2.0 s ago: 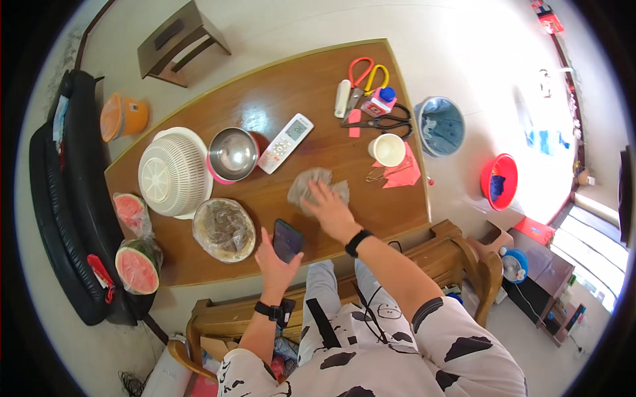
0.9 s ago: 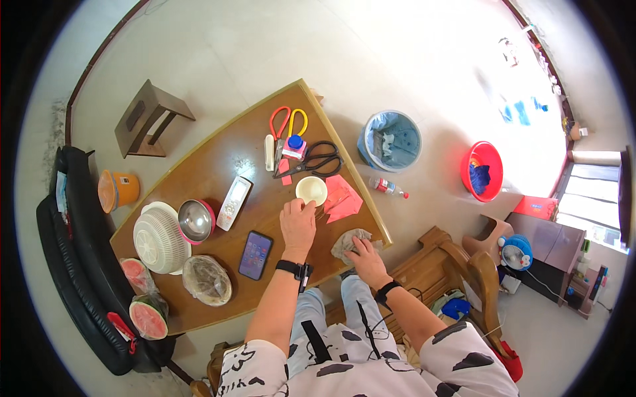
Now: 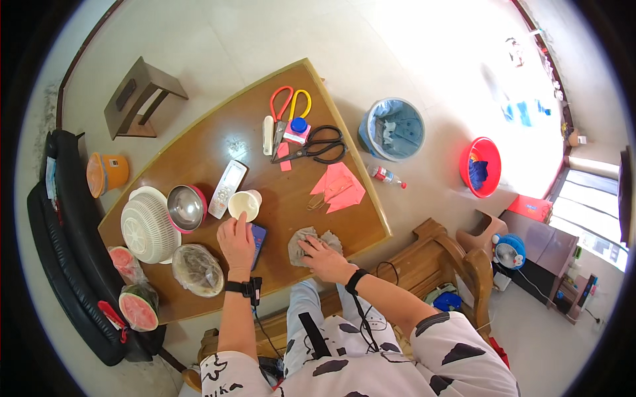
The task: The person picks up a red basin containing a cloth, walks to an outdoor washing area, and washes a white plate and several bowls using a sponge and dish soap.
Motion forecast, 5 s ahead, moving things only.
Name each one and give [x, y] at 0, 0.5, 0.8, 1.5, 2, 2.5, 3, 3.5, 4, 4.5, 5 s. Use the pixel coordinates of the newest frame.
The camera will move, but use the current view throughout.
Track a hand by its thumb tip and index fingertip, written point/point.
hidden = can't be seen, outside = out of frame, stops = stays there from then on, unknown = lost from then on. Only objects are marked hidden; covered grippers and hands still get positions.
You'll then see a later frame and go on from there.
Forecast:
gray wiping rag: [312, 245] [350, 247] [349, 251] [358, 211] [366, 192] [357, 254] [275, 284] [220, 318] [201, 304] [248, 288] [352, 240]
pink folded paper: [339, 188] [330, 180] [314, 183] [295, 186] stops
left hand: [249, 225]/[244, 214] [354, 201]/[363, 186] [323, 203]/[334, 191] [298, 243]/[303, 227] [292, 286]/[291, 273] [275, 307]/[271, 298] [272, 323]/[268, 316] [224, 323]/[213, 317] [193, 295]/[181, 290] [238, 287]/[232, 294] [345, 233]/[349, 228]
right hand: [314, 267]/[306, 259] [341, 266]/[333, 260] [350, 269]/[343, 262] [366, 228]/[361, 211] [371, 208]/[363, 189] [356, 252]/[360, 244] [277, 279]/[273, 276] [224, 319]/[224, 306] [283, 323]/[280, 310] [329, 308]/[324, 297] [427, 275]/[418, 267]

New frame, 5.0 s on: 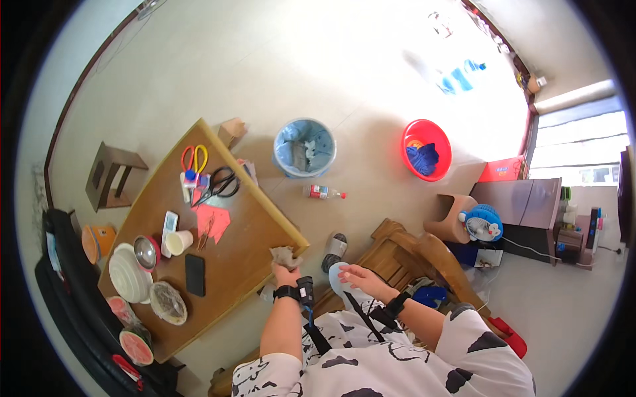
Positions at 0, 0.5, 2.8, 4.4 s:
gray wiping rag: [285, 258] [330, 220] hidden hidden
red basin with blue cloth: [426, 150] [426, 150] [426, 150] [398, 156]
left hand: [276, 253]/[280, 248] [313, 211]/[333, 201] unknown
right hand: [345, 274]/[339, 269] [378, 248]/[370, 235] [564, 160]/[557, 155] [404, 176]/[400, 187]

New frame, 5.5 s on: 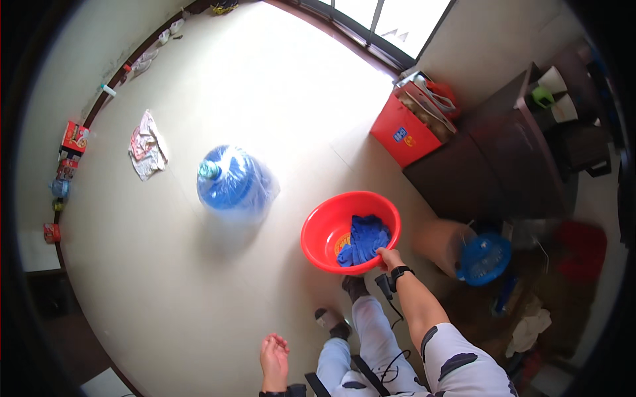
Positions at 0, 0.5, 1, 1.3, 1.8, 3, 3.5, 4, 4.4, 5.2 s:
red basin with blue cloth: [351, 233] [352, 175] [361, 109] [360, 6] outside outside outside outside outside outside
left hand: [271, 339]/[274, 336] [292, 293]/[295, 292] [233, 161]/[238, 162] [203, 44]/[205, 45] outside outside outside outside outside outside
right hand: [376, 251]/[378, 254] [370, 208]/[371, 211] [399, 163]/[396, 166] [415, 84]/[412, 90] [399, 4]/[396, 10] outside outside outside outside [361, 20]/[360, 24]

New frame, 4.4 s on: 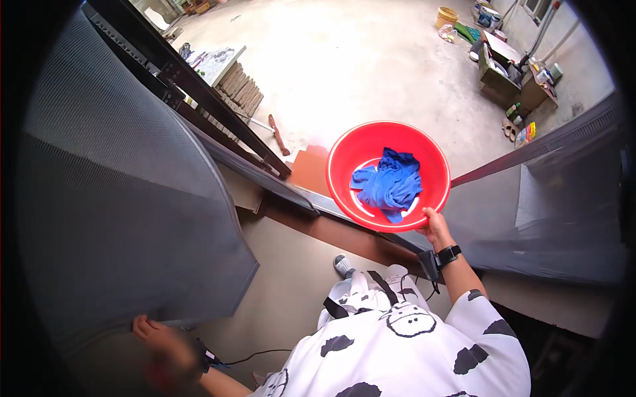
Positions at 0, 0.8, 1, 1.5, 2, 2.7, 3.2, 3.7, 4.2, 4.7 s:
red basin with blue cloth: [388, 177] [421, 186] [422, 178] [398, 159] [412, 175] [354, 247] [353, 191] [348, 189] [424, 179] [477, 134]
gray mesh door curtain: [134, 208] [307, 199] [307, 199] [307, 199] [307, 199] [307, 199] [307, 199] [307, 199] [307, 199] hidden
left hand: [145, 321]/[143, 316] [234, 178]/[235, 175] [291, 124]/[294, 122] [346, 86]/[350, 87] [403, 102]/[405, 105] [421, 131]/[421, 134] [429, 124]/[428, 127] [433, 99]/[433, 102] [394, 69]/[394, 70] [425, 69]/[426, 70]
right hand: [424, 208]/[419, 210] [425, 214]/[424, 217] [422, 204]/[420, 205] [384, 175]/[383, 177] [391, 180]/[388, 180] [337, 229]/[338, 228] [333, 171]/[334, 172] [328, 171]/[329, 172] [403, 187]/[401, 189] [474, 148]/[471, 148]

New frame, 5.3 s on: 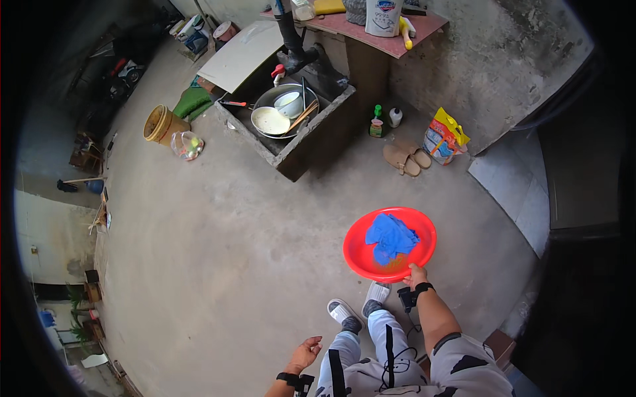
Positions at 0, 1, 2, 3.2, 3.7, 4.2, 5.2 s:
steel wool scrubber: hidden hidden outside [257, 7] [250, 60] [242, 94] [227, 95]
left hand: [320, 345]/[319, 338] [254, 326]/[251, 314] [106, 54]/[109, 45] [267, 121]/[286, 125] [289, 151]/[294, 147] [260, 122]/[261, 121] [242, 124]/[241, 120]
right hand: [409, 263]/[409, 265] [434, 280]/[437, 269] [304, 15]/[308, 16] [278, 17]/[281, 11] [283, 95]/[283, 89] [286, 113]/[289, 121] [287, 141]/[288, 144]

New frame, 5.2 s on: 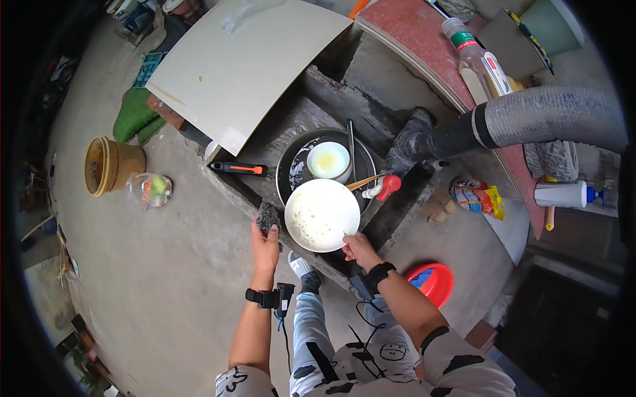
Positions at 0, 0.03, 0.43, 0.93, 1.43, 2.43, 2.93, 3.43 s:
steel wool scrubber: [268, 217] [278, 214] [342, 207] [357, 198] [379, 197] [376, 217] [382, 196] [397, 213]
white plate: [322, 215] [326, 213] [343, 213] [356, 197] [380, 199] [351, 190] [367, 211] [339, 201]
left hand: [279, 227]/[272, 213] [285, 224]/[276, 207] [306, 199]/[307, 193] [327, 200]/[332, 195] [348, 204]/[356, 200] [326, 208]/[329, 198] [338, 218]/[342, 213] [318, 211]/[315, 201]
right hand: [345, 236]/[344, 236] [348, 238]/[347, 236] [379, 219]/[373, 213] [382, 191]/[401, 171] [377, 225]/[378, 200] [371, 225]/[361, 215] [372, 210]/[365, 195] [389, 220]/[382, 208]

